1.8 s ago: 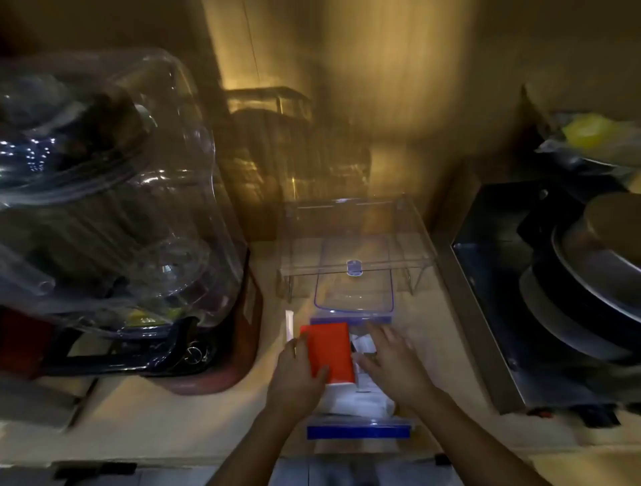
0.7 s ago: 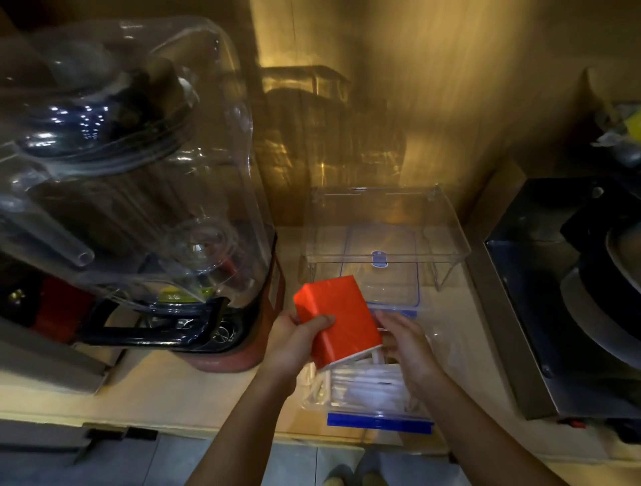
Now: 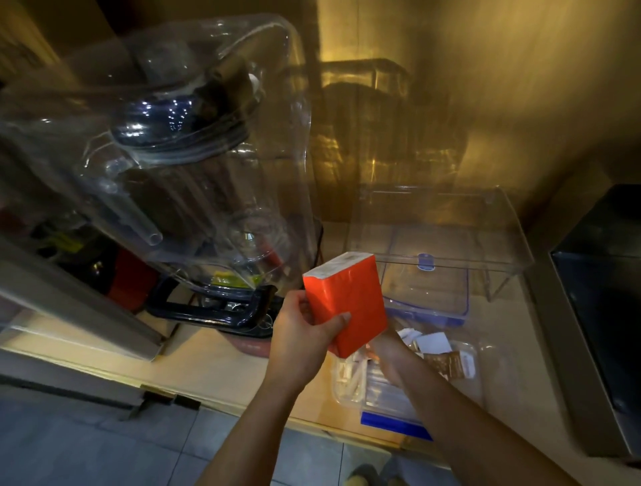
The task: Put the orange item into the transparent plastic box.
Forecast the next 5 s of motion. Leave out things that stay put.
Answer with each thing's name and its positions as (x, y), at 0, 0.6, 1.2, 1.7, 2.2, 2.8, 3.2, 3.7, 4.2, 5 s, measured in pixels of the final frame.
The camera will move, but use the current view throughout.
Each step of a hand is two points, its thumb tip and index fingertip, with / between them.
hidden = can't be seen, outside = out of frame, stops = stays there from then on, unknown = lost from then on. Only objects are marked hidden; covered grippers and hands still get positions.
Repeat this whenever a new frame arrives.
orange tissue pack: (347, 303) (354, 295) (344, 299) (352, 307) (376, 326) (395, 328) (395, 340) (392, 340) (389, 347) (382, 345)
bunch of white paper-wrapped sticks: (369, 385) (387, 382) (375, 384) (380, 384) (397, 386) (403, 390) (409, 392) (415, 396) stops
left hand: (348, 312)/(319, 288) (356, 304)/(329, 279) (347, 307)/(320, 283) (354, 316)/(329, 289) (371, 338)/(358, 301) (381, 327)/(385, 297) (386, 345)/(389, 308) (387, 343)/(398, 307) (384, 361)/(389, 320) (389, 368)/(391, 335)
right hand: (356, 315)/(351, 326) (389, 363)/(379, 359) (368, 366)/(361, 350) (384, 390)/(364, 339) (407, 399)/(393, 377) (404, 403)/(401, 350) (404, 400)/(407, 358) (404, 352)/(411, 325) (390, 340)/(392, 340) (407, 366)/(404, 363)

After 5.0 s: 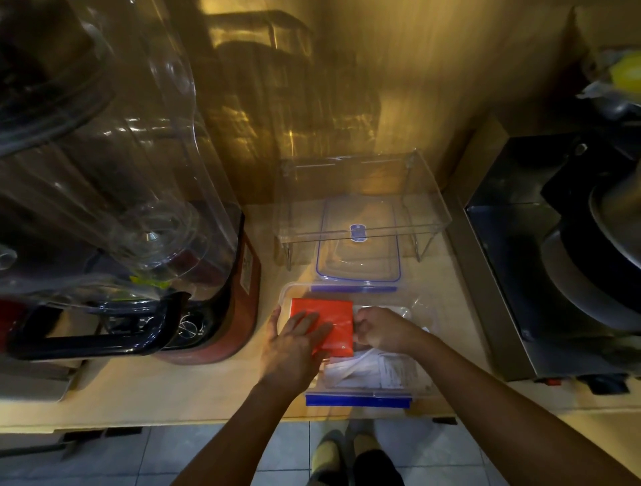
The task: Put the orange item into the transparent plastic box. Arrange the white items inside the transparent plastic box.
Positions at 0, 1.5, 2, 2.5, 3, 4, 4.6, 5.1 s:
bunch of white paper-wrapped sticks: (365, 371) (359, 371) (385, 365) (395, 365) (400, 363) (406, 367) (397, 370) (391, 374)
left hand: (333, 346)/(332, 313) (345, 368)/(351, 352) (383, 371)/(383, 351) (371, 369)/(371, 352) (377, 371)/(377, 354) (399, 369)/(387, 354) (390, 370)/(386, 374) (391, 369)/(386, 362)
right hand: (350, 340)/(347, 338) (371, 367)/(361, 348) (400, 368)/(392, 350) (398, 341)/(386, 326) (408, 342)/(412, 338) (404, 320)/(385, 315) (398, 350)/(384, 345) (390, 371)/(403, 365)

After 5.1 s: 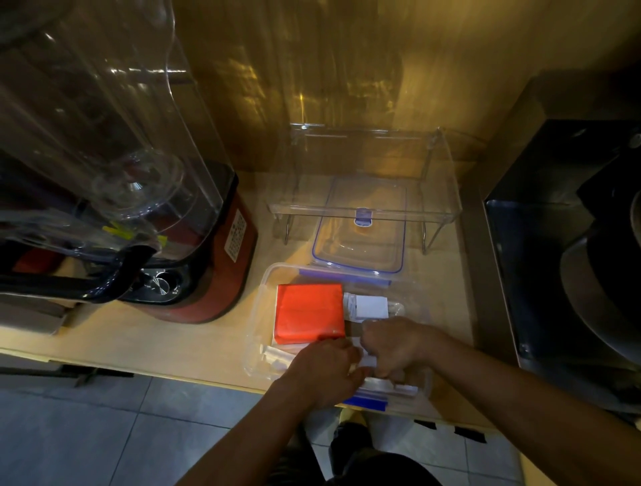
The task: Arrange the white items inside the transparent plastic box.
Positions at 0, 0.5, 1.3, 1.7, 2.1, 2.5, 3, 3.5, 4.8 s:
bunch of white paper-wrapped sticks: (365, 366) (301, 357) (298, 357) (298, 359) (304, 358) (318, 361) (325, 362) (316, 364) (331, 365)
left hand: (366, 361)/(365, 353) (365, 363)/(357, 361) (365, 368)/(356, 358) (374, 409)/(366, 345) (367, 391)/(352, 349) (368, 390)/(356, 347) (369, 395)/(352, 344) (366, 399)/(348, 346) (345, 399)/(314, 340)
right hand: (367, 363)/(381, 358) (366, 303)/(367, 286) (383, 366)/(381, 357) unknown

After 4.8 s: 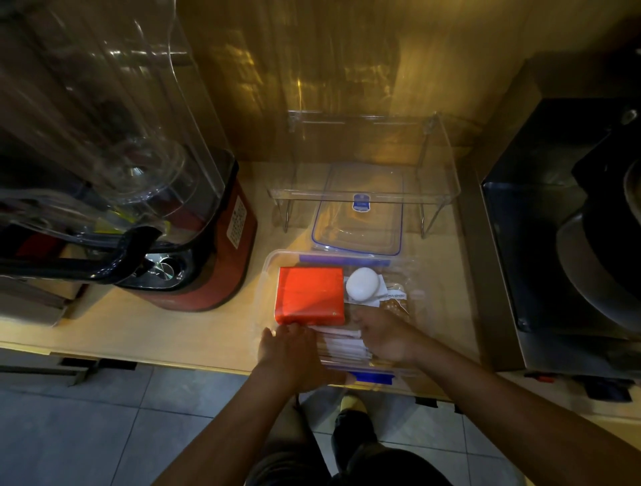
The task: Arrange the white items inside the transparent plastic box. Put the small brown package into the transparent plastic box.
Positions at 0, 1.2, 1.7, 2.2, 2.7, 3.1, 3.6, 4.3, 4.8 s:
bunch of white paper-wrapped sticks: (335, 346) (334, 345) (315, 342) (339, 343) stops
small brown and white packet: (395, 309) (395, 309) (378, 327) (361, 310) (359, 308) (345, 303) (345, 314) (343, 304) (352, 305)
small brown and white packet: hidden hidden hidden hidden hidden (392, 311) (383, 308) (369, 302) (355, 309)
left hand: (350, 378)/(318, 324) (345, 371)/(325, 325) (365, 365)/(368, 326) (360, 325)/(365, 315) (345, 291)/(342, 294) (328, 286)/(328, 292) (333, 296)/(331, 303) (340, 284)/(344, 291) (345, 295)/(345, 302)
right hand: (365, 333)/(346, 333) (361, 346)/(367, 352) (374, 313)/(380, 294) (369, 305)/(370, 304) (357, 316)/(364, 315) (386, 303)/(384, 293) (386, 307)/(382, 299) (369, 304)/(363, 299) (347, 308)/(350, 294)

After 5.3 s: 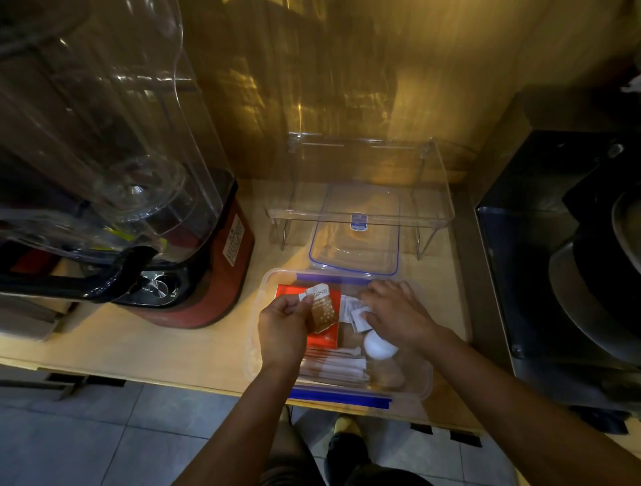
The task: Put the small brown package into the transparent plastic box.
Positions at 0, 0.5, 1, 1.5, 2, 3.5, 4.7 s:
round white case: (380, 345) (380, 345) (380, 345) (380, 345) (380, 345) (380, 345) (367, 332)
white charger plug: (362, 319) (384, 333) stops
small brown and white packet: (319, 309) (321, 309) (308, 303) (312, 293) (330, 304) (330, 299) (328, 297)
small brown and white packet: (348, 309) (348, 308) (358, 304) (348, 296) (357, 317) hidden hidden
left hand: (309, 296)/(317, 305) (313, 296)/(318, 303) (302, 292)/(302, 294) (310, 284)/(309, 287) (330, 293)/(329, 296) (313, 287)/(317, 288) (311, 285)/(316, 289)
right hand: (363, 310)/(355, 296) (353, 316)/(354, 299) (359, 304)/(359, 303) (354, 297)/(348, 290) (347, 304)/(342, 296) (380, 332)/(373, 314) (358, 343)/(359, 317)

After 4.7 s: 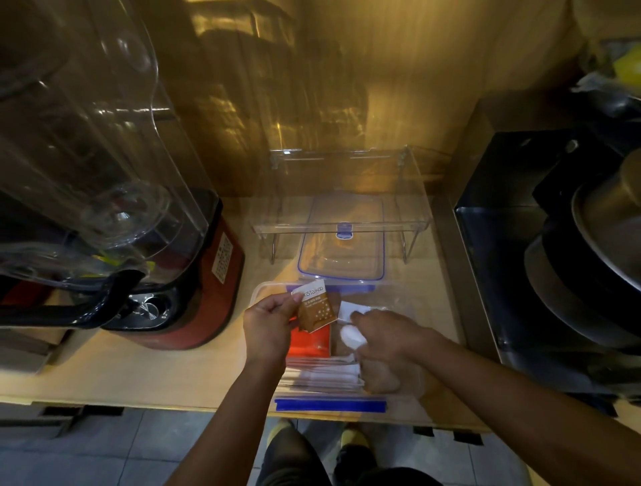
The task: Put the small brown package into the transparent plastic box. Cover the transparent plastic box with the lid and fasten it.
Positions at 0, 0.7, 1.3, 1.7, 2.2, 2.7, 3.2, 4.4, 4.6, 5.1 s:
small brown and white packet: (316, 306) (371, 357) (386, 376) (393, 379) (385, 372) stops
left hand: (300, 295)/(304, 299) (360, 339)/(360, 348) (375, 349)/(379, 346) (372, 359)/(371, 365) (332, 329)/(321, 295) (324, 350)/(316, 301) (323, 352)/(316, 300) (298, 261)/(283, 252) (290, 264)/(279, 267) (294, 253)/(298, 251)
right hand: (351, 349)/(351, 324) (373, 325)/(357, 323) (376, 340)/(367, 331) (375, 348)/(368, 336) (364, 317)/(369, 306) (343, 314)/(352, 302) (348, 349)/(347, 323) (382, 262)/(384, 268) (371, 263)/(374, 273) (378, 251)/(383, 249)

